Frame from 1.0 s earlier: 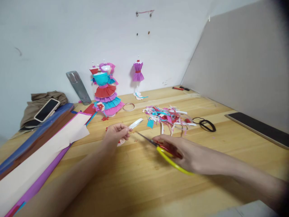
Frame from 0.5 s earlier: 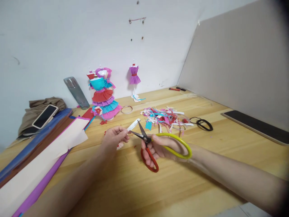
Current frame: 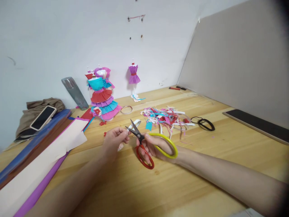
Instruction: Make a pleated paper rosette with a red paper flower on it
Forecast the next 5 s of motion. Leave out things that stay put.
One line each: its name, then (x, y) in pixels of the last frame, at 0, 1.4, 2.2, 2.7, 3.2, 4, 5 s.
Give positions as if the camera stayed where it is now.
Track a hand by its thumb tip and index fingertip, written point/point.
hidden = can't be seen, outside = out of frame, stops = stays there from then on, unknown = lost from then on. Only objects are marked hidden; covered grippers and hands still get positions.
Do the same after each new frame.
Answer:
scissors with red and yellow handles: (145, 142) hidden (150, 148) stops
thin roll of white tape: (134, 126) (122, 133) stops
left hand: (132, 130)/(129, 135) (125, 132)/(120, 135) (123, 128)/(119, 131) (122, 128)/(123, 131) (125, 130)/(122, 132) (125, 132)/(123, 133) (127, 129)/(121, 134)

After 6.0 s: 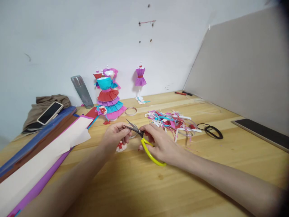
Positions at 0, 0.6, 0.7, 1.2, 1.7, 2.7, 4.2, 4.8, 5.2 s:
scissors with red and yellow handles: (144, 139) (146, 142) (147, 142) (147, 142) (148, 142) (154, 157) stops
left hand: (134, 129)/(131, 132) (134, 127)/(131, 134) (135, 127)/(131, 134) (136, 129)/(131, 134) (135, 130)/(132, 137) (137, 131)/(133, 138) (137, 137)/(136, 142) (136, 139)/(136, 144) (139, 136)/(135, 141)
right hand: (139, 145)/(139, 134) (142, 147)/(140, 135) (142, 147)/(140, 135) (142, 148)/(140, 135) (141, 147)/(142, 136) (163, 160)/(155, 151) (136, 136)/(132, 138) (138, 137)/(138, 140) (137, 135)/(138, 138)

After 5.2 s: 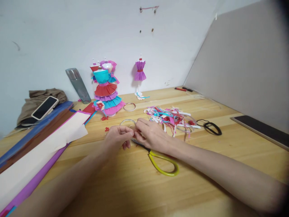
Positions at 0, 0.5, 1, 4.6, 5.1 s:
right hand: (135, 131)/(136, 134) (138, 131)/(138, 132) (134, 137)/(137, 140) (147, 140)/(146, 142) (137, 139)/(138, 145)

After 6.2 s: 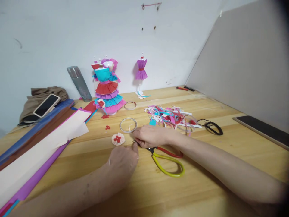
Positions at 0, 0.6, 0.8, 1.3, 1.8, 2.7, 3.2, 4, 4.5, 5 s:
left hand: (126, 157)/(134, 147) (125, 155)/(135, 144) (126, 156)/(135, 143) (104, 127)/(104, 132) (101, 130)/(102, 131) (119, 136)/(119, 138) (120, 137)/(118, 139) (119, 136)/(117, 139) (121, 135)/(118, 138) (115, 132)/(111, 136)
right hand: (141, 141)/(140, 144) (143, 139)/(142, 140) (139, 137)/(141, 139) (129, 130)/(127, 132) (120, 134)/(118, 138) (123, 131)/(124, 134) (123, 132)/(122, 132) (122, 132)/(122, 135) (124, 131)/(123, 134) (127, 132)/(127, 133)

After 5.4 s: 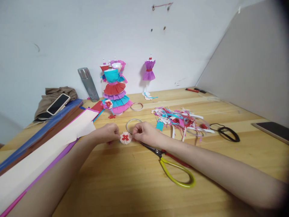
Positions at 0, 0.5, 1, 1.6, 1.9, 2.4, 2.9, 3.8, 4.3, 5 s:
pleated paper rosette with red flower: (126, 138) (127, 134) (125, 126) (132, 118) (133, 118) (133, 116) (133, 116) (129, 118) stops
left hand: (119, 139)/(116, 141) (125, 134)/(121, 136) (125, 125)/(119, 126) (128, 118)/(124, 122) (129, 118)/(125, 122) (128, 118)/(126, 122) (129, 118)/(127, 123) (131, 121)/(125, 107) stops
right hand: (135, 138)/(136, 139) (134, 138)/(135, 138) (134, 133)/(134, 132) (136, 123)/(137, 124) (137, 123)/(139, 124) (141, 121)/(135, 123) (141, 121)/(133, 121) (137, 128)/(129, 128) (138, 129)/(129, 128) (140, 122)/(133, 117)

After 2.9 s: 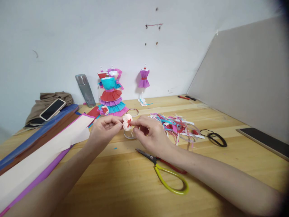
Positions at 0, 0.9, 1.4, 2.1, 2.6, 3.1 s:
pleated paper rosette with red flower: (128, 122) (125, 125) (124, 126) (124, 127) (129, 130) (131, 131)
left hand: (124, 125)/(122, 129) (126, 128)/(121, 114) (127, 129)/(123, 115) (126, 127)/(122, 115) (128, 132)/(129, 119) (127, 133)/(136, 124)
right hand: (136, 128)/(129, 127) (132, 135)/(124, 134) (133, 135)/(124, 134) (135, 129)/(129, 124) (131, 134)/(132, 133) (133, 135)/(131, 136)

